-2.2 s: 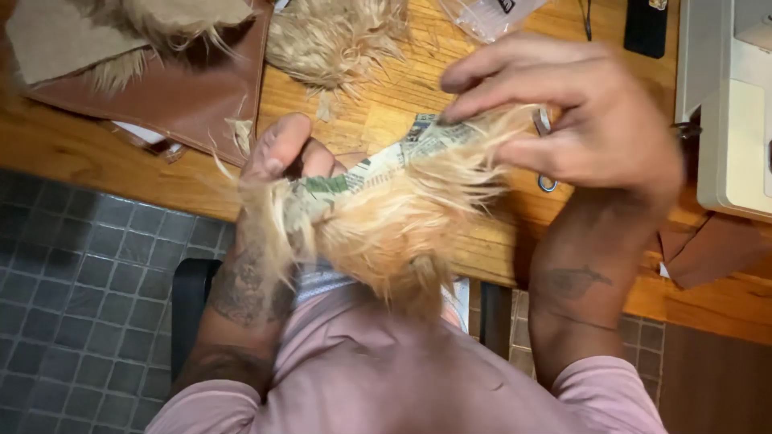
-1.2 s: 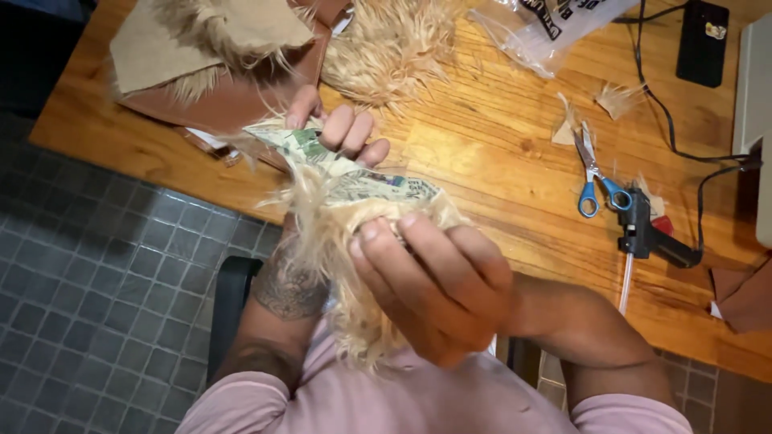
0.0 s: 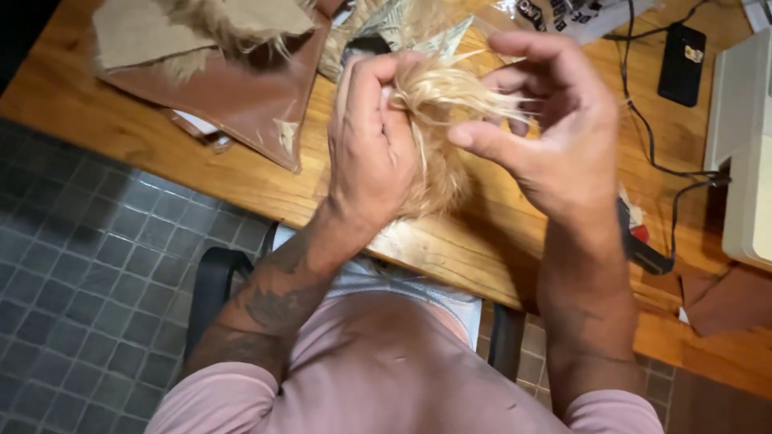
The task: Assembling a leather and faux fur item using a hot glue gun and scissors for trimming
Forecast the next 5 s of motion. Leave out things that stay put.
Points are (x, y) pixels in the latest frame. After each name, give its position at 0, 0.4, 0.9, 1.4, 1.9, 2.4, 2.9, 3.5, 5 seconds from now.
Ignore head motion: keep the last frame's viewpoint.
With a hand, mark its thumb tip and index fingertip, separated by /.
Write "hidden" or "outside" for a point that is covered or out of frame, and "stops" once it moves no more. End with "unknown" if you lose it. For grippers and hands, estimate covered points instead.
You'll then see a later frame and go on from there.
fur-covered newspaper form: (422, 133) (444, 124) (441, 128) (414, 122) (414, 99) stops
narrow faux fur strip: (464, 94) (504, 84) (515, 85) (511, 66) (531, 105) (474, 155) (428, 195) (430, 205) (368, 53)
left hand: (385, 96)/(407, 66) (422, 109)/(446, 88) (475, 135)/(446, 89) (400, 93)/(347, 58) (353, 67)/(315, 30) (434, 143)/(436, 138) (417, 181)/(435, 197) (423, 188)/(422, 176) (371, 91)/(377, 90)
right hand: (451, 135)/(498, 44) (507, 77)/(525, 57) (555, 57)/(551, 44) (529, 48)/(555, 29) (537, 91)/(545, 88) (529, 140)/(527, 142) (468, 193)/(461, 173) (415, 210)/(446, 183) (391, 34)/(393, 25)

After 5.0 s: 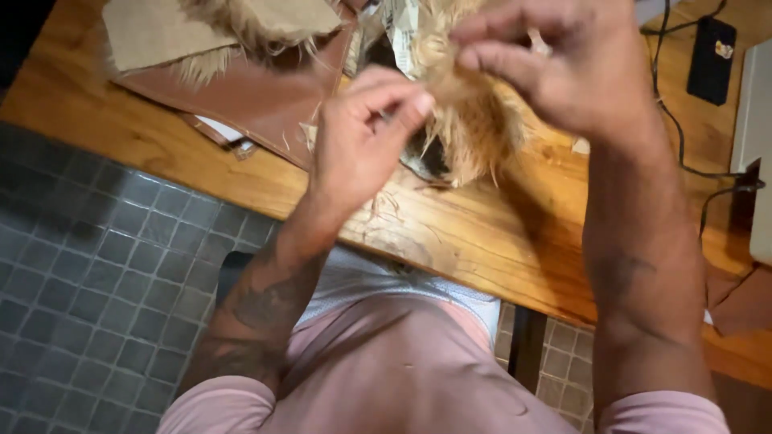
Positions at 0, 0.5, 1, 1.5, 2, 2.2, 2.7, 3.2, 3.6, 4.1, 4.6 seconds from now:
fur-covered newspaper form: (458, 115) (448, 98) (450, 94) (448, 100) (432, 125) (441, 183) (510, 220) (523, 226) (505, 217) (496, 217) (496, 217)
narrow faux fur strip: (449, 78) outside outside outside (557, 129) stops
black hot glue gun: (689, 252) (689, 252) (689, 252) (689, 252) (689, 252) (689, 252) (691, 251) outside outside outside outside
translucent glue stick: (645, 336) (645, 336) (645, 336) (645, 336) (645, 336) (645, 336) (643, 345) outside outside outside outside
small faux fur tuft: (675, 216) (675, 216) (675, 216) (675, 216) (675, 216) (675, 216) (675, 216) (670, 200) (699, 155) (713, 151) (400, 156)
left hand: (428, 107)/(430, 104) (405, 18)/(397, 27) (409, 17)/(397, 23) (402, 49)/(384, 38) (388, 75)/(374, 86) (415, 117)/(401, 124) (514, 182)/(505, 169) (530, 215)/(512, 189) (490, 196)/(465, 179) (720, 194)/(724, 91) (396, 170)/(390, 158)

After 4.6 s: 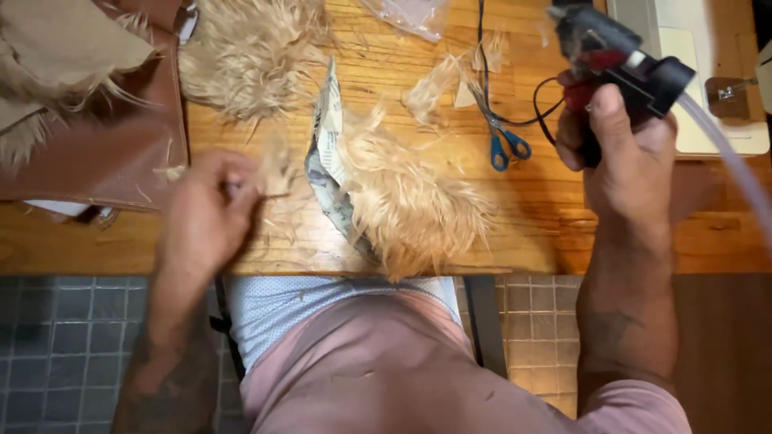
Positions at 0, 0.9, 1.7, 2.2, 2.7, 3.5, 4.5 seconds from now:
narrow faux fur strip: (432, 87) (432, 87) (432, 87) (432, 92) (449, 79) (470, 70) (475, 74)
black hot glue gun: (618, 70) (533, 103) (702, 194) (689, 204) (655, 198) (631, 179) (620, 178)
translucent glue stick: (730, 163) (621, 160) stops
small faux fur tuft: (273, 166) hidden hidden (286, 180) stops
left hand: (261, 186)/(252, 174) (521, 87)/(503, 77) unknown
right hand: (605, 90)/(582, 76) (513, 120)/(508, 125) (672, 204)/(657, 186) (649, 206)/(647, 195) (624, 197)/(621, 190) (603, 179)/(609, 171) (593, 179)/(592, 179)

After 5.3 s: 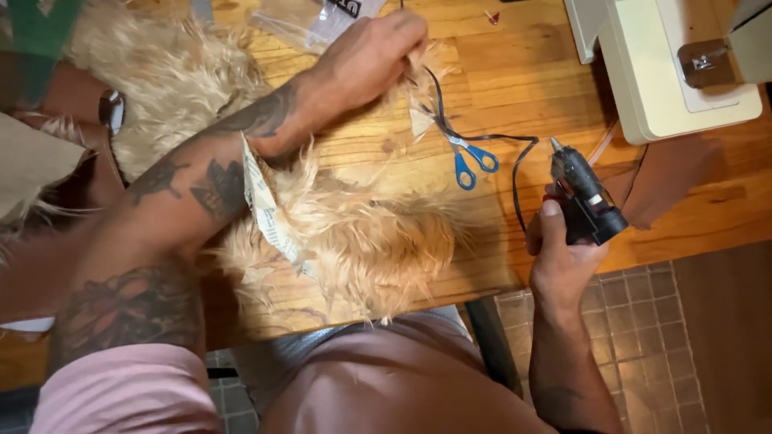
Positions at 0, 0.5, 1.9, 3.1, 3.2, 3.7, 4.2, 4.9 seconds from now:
narrow faux fur strip: (413, 70) (409, 70) (311, 75) stops
black hot glue gun: (583, 199) (584, 203) (575, 226) (339, 305) (373, 289) (361, 263) (418, 292) (424, 265)
translucent glue stick: (602, 145) (602, 145) (602, 145) (521, 190) (531, 220) outside (514, 404) (612, 418)
fan-shaped faux fur scrap: (437, 58) (422, 58) (339, 82) stops
left hand: (398, 60)/(418, 46) (411, 70)/(392, 69) (387, 241)/(390, 225) (362, 404)/(401, 317) (379, 383)/(415, 301) (388, 357)/(404, 275) (432, 349)/(429, 318) (439, 345)/(450, 295)
right hand: (552, 201)/(549, 199) (553, 204)/(552, 199) (542, 267)/(531, 237) (540, 195)/(528, 189) (549, 221)/(539, 210) (480, 338)/(494, 336) (511, 366)/(509, 354) outside/(529, 424)

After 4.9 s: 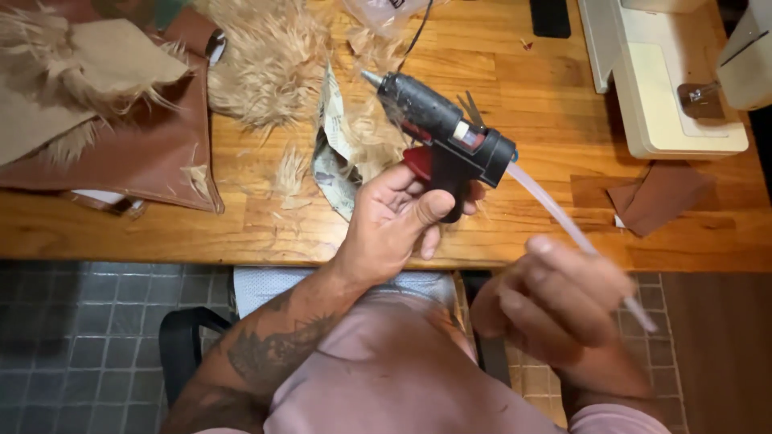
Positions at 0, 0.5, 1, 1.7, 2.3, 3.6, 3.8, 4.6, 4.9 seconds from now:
fur-covered newspaper form: (356, 145) (356, 145) (356, 145) (356, 145) (356, 145) (381, 194) (373, 190) (377, 188) (371, 185)
black hot glue gun: (446, 135) (465, 134) (433, 135) (402, 143) (506, 103) (453, 103) (453, 108) (454, 93) (447, 81)
translucent glue stick: (579, 239) (608, 287) (543, 281) (516, 283) (590, 238) (561, 77) (563, 78) (566, 57) (557, 41)
left hand: (449, 195)/(460, 179) (453, 203)/(432, 141) (417, 200)/(399, 138) (397, 210)/(381, 146) (348, 183)/(348, 174) (382, 157)/(368, 138) (378, 143)/(375, 154) (370, 151)/(382, 142) (363, 150)/(380, 144)
right hand: (503, 280)/(512, 289) (524, 203)/(543, 198) (491, 209)/(513, 215) (458, 215)/(478, 216) (467, 145)/(464, 94) (446, 120)/(451, 135) (448, 129)/(477, 150) (443, 109)/(471, 137) (436, 98)/(452, 124)

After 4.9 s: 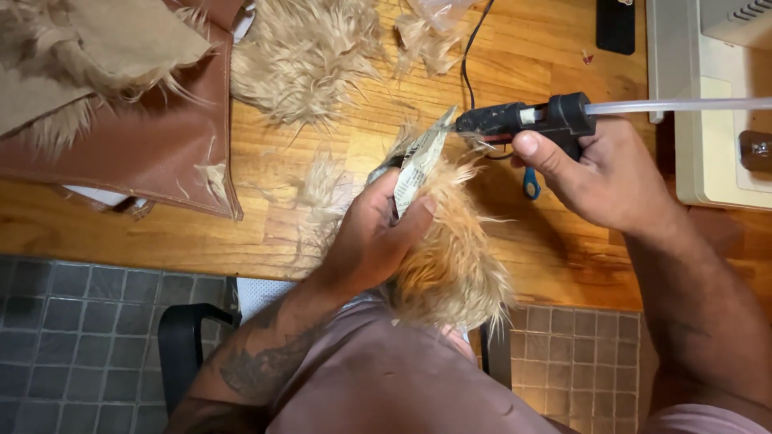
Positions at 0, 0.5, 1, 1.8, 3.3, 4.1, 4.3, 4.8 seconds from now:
black hot glue gun: (533, 123) (541, 111) (544, 102) (538, 116) (507, 155) (523, 144) (537, 121) (524, 159)
translucent glue stick: (682, 105) (685, 96) (685, 93) (676, 106) (637, 141) (655, 118) (662, 92) (655, 161)
left hand: (431, 199)/(444, 185) (428, 199)/(437, 194) (429, 200)/(436, 198) (427, 197)/(434, 196) (442, 203)/(403, 217) (446, 198)/(406, 213) (445, 198)/(424, 216) (447, 198)/(420, 215)
right hand: (520, 143)/(525, 168) (526, 128)/(539, 155) (533, 120)/(526, 135) (524, 136)/(534, 167) (495, 186)/(550, 193) (509, 174)/(557, 179) (522, 152)/(587, 168) (504, 187)/(554, 198)

